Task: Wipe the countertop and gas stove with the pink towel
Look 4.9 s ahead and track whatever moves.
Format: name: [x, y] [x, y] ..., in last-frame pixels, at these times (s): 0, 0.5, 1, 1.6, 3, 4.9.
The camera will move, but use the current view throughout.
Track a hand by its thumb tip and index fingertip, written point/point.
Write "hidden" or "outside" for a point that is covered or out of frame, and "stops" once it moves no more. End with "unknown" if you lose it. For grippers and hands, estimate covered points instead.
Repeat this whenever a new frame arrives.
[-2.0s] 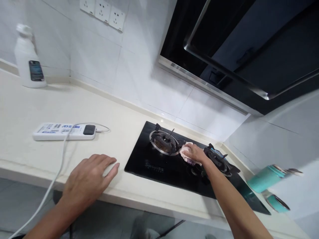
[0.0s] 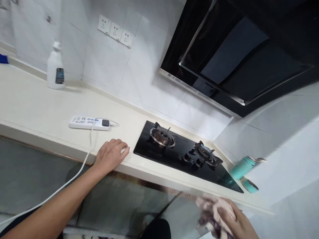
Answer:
pink towel: [214, 215] [173, 160] [175, 164] [159, 178] [179, 167] [141, 129]
left hand: [127, 148]/[126, 149] [127, 149]/[126, 151] [129, 150]/[127, 152] [126, 150]/[125, 153] [190, 175]/[185, 161] [150, 128]/[147, 124]
right hand: [220, 209]/[214, 199] [169, 152]/[170, 147] [171, 154]/[168, 151] [160, 176]/[155, 173] [197, 163]/[193, 162] [192, 176]/[189, 177]

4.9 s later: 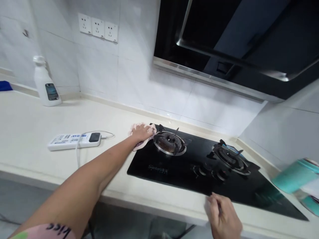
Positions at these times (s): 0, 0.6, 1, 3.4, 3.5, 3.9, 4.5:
pink towel: [143, 135] [131, 175] [151, 202] [120, 189] [140, 192] [138, 206] [134, 200]
left hand: [153, 132]/[150, 127] [147, 174]/[146, 160] [170, 227]/[173, 200] [141, 207]/[139, 180] [160, 212]/[156, 185] [137, 208]/[139, 183] [86, 152]/[87, 135]
right hand: [213, 200]/[210, 199] [210, 208]/[207, 191] [218, 212]/[211, 192] unknown

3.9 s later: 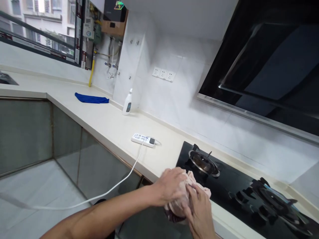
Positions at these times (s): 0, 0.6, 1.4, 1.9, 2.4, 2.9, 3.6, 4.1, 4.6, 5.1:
pink towel: [185, 195] [179, 192] [163, 182] [142, 154] [175, 139] [176, 138] [179, 136] [186, 149] [195, 164] [205, 183]
white power bank with cable: [143, 140] [145, 139] [124, 127] stops
left hand: [186, 195]/[186, 179] [148, 148]/[148, 137] [124, 129]/[120, 123] [141, 143]/[142, 140] [145, 152]/[146, 150] [146, 149]/[144, 149] [144, 150]/[143, 149] [144, 149]/[144, 148] [145, 147]/[144, 147] [154, 151]/[152, 150]
right hand: [184, 202]/[188, 188] [181, 193]/[183, 179] [161, 181]/[161, 166] [144, 144]/[144, 139] [177, 135]/[179, 133] unknown

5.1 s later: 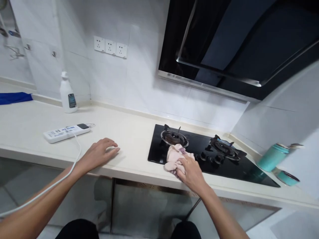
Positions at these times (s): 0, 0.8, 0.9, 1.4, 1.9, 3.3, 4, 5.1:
pink towel: [177, 159] [131, 162] [132, 162] [218, 173] [256, 188] [273, 199] [222, 181] hidden
left hand: [118, 149]/[117, 148] [119, 146]/[118, 146] [118, 143]/[116, 144] [121, 146]/[117, 147] [122, 148]/[117, 147] [121, 147]/[116, 147] [125, 148]/[120, 149] [120, 146]/[115, 146]
right hand: [178, 169]/[176, 163] [119, 179]/[123, 163] [119, 177]/[124, 162] [221, 178]/[221, 174] [246, 186]/[252, 186] [274, 201]/[277, 186] [213, 187]/[214, 178] unknown

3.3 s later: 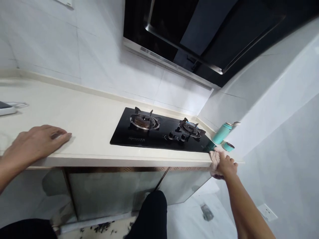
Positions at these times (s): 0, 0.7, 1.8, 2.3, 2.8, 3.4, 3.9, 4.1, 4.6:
pink towel: [216, 163] [183, 156] hidden hidden [201, 181] [156, 186] [134, 192] [119, 190] [65, 188]
right hand: [217, 164]/[220, 154] [175, 162]/[177, 154] unknown

